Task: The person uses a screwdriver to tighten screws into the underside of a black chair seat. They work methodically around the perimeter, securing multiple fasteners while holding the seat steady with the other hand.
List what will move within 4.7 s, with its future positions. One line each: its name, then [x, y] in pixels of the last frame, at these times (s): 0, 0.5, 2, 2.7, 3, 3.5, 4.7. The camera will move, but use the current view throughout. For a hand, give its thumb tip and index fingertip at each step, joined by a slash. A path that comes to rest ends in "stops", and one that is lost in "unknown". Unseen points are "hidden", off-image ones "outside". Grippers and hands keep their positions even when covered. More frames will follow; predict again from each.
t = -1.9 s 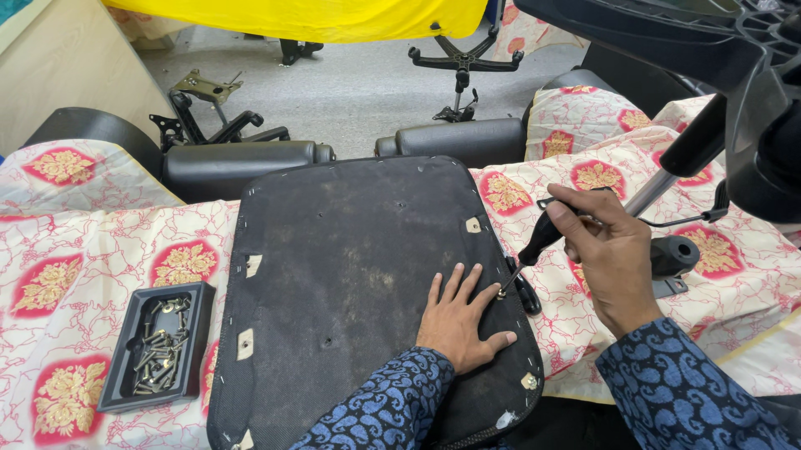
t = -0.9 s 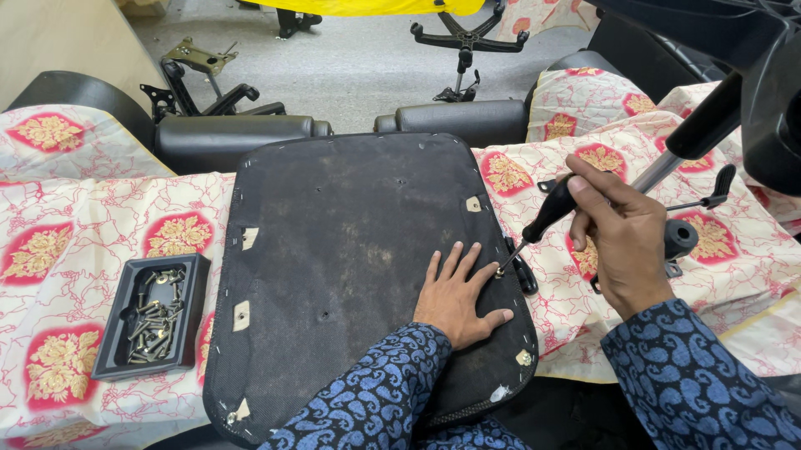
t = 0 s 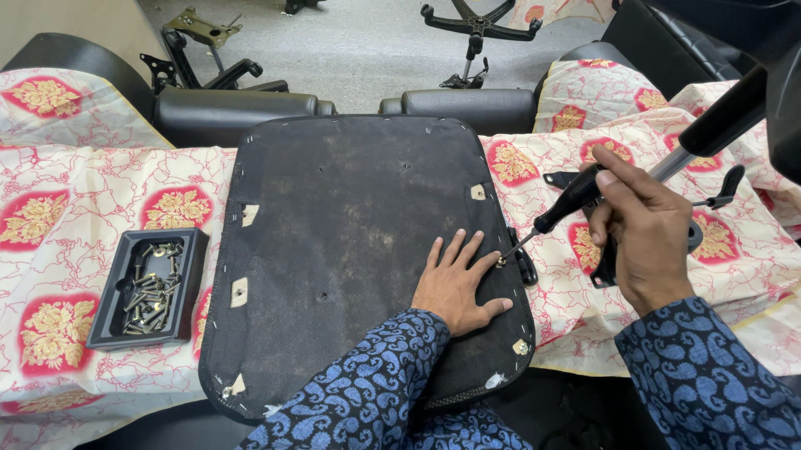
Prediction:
right hand: [602, 177]/[593, 152] [602, 177]/[590, 149] [612, 181]/[598, 155] [599, 178]/[594, 157] [606, 185]/[596, 161] [623, 186]/[602, 161] [592, 177]/[590, 155]

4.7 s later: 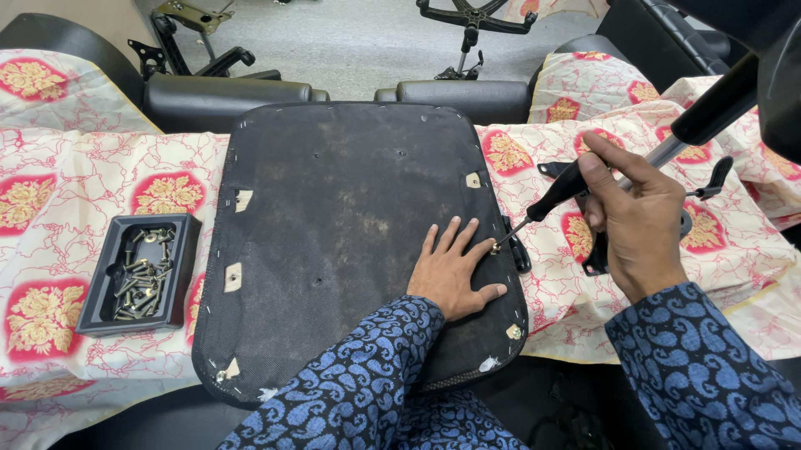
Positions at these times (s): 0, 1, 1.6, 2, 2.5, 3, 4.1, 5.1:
right hand: [584, 162]/[583, 141] [579, 156]/[576, 135] [586, 161]/[576, 143] [583, 160]/[584, 142] [601, 167]/[592, 142] [603, 164]/[588, 141] [620, 173]/[597, 146] [606, 175]/[593, 153]

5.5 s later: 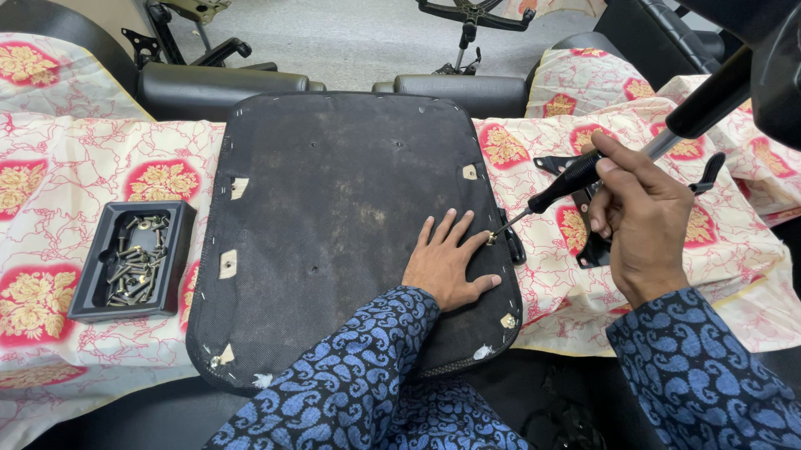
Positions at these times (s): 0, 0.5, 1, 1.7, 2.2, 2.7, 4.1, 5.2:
right hand: [603, 164]/[594, 137] [603, 169]/[597, 140] [608, 170]/[607, 139] [586, 160]/[592, 141] [576, 157]/[583, 140] [577, 161]/[588, 144] [587, 156]/[593, 130] [606, 157]/[599, 128]

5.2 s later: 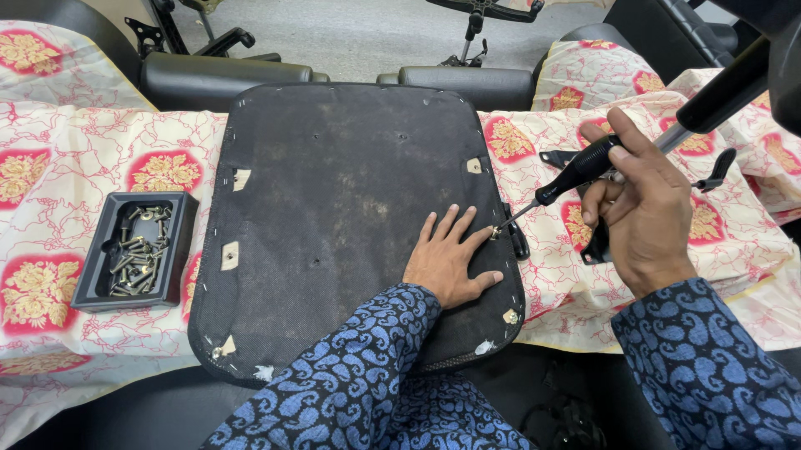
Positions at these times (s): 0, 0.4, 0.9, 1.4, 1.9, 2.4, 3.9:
black-handled screwdriver: [559, 185] [567, 187] [572, 194] [575, 195] [543, 234] [534, 271] [534, 271]
left hand: [500, 278]/[489, 229] [500, 279]/[489, 229] [501, 278]/[490, 229] [502, 279]/[491, 227] [502, 281]/[490, 230] [501, 280]/[478, 216] unknown
right hand: [617, 151]/[611, 120] [627, 153]/[629, 123] [627, 163]/[630, 132] [633, 212]/[632, 207] [548, 263]/[569, 254] [498, 233]/[501, 229] [492, 238]/[493, 226]

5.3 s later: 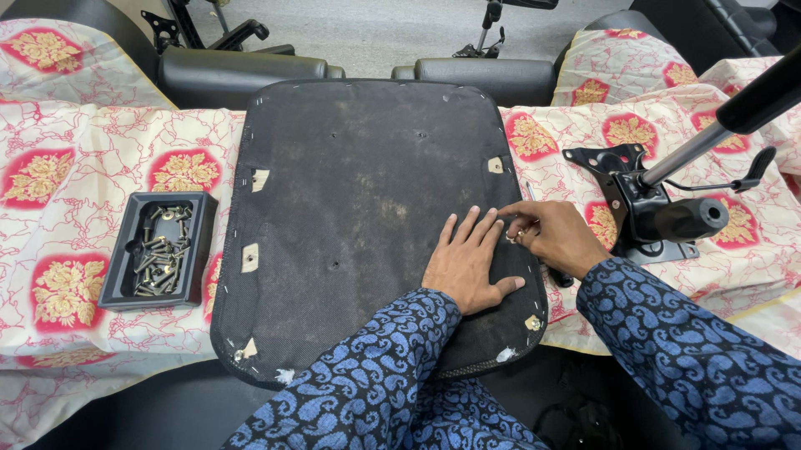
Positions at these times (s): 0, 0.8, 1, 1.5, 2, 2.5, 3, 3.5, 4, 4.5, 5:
brass screw: [516, 235] [511, 235] [514, 235] [510, 235] [512, 236] [519, 234] [521, 229] [478, 227] [215, 212] hidden hidden
left hand: [521, 283]/[496, 221] [520, 284]/[495, 222] [520, 284]/[496, 220] [520, 286]/[496, 221] [520, 285]/[496, 221] [521, 285]/[496, 221] [520, 286]/[496, 222] [475, 231]/[473, 223] [215, 218]/[210, 219] [89, 255]/[83, 255] [274, 203]/[267, 189]
right hand: [525, 237]/[502, 215] [520, 231]/[504, 207] [526, 238]/[498, 205] [515, 233]/[506, 205] [514, 233]/[511, 206] [515, 236]/[499, 204] [524, 227]/[505, 201] [484, 221]/[486, 200] [351, 205]/[350, 206] [337, 233]/[333, 235] [414, 240]/[409, 237]

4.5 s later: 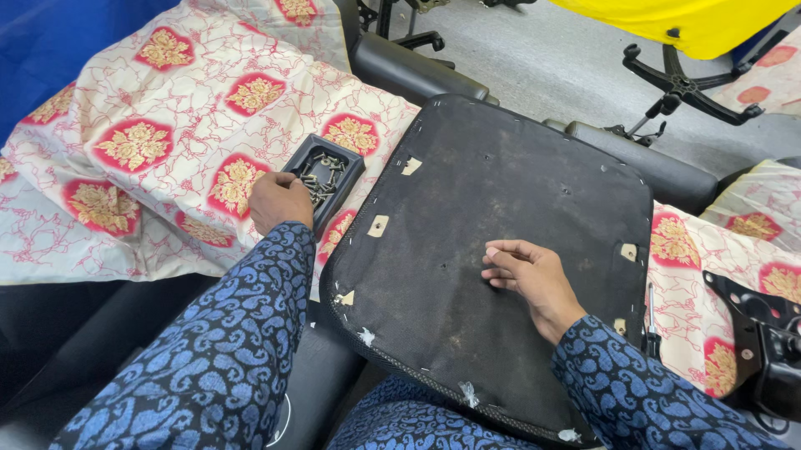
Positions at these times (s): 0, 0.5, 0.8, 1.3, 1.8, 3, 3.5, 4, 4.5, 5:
black-handled screwdriver: [652, 340] [652, 340] [652, 340] [727, 395] outside hidden hidden hidden hidden hidden
brass screw: [638, 430] [638, 430] [638, 430] [638, 430] [638, 430] outside outside stops
left hand: [296, 183]/[292, 180] [451, 202]/[451, 189] [508, 249]/[509, 232] [555, 314]/[554, 289] [580, 349]/[579, 318] outside/[646, 446] outside/[642, 444] stops
right hand: [493, 251]/[485, 250] [557, 290]/[548, 284] [647, 321]/[638, 313] [686, 385]/[698, 378] [764, 394]/[797, 394] outside outside outside outside outside

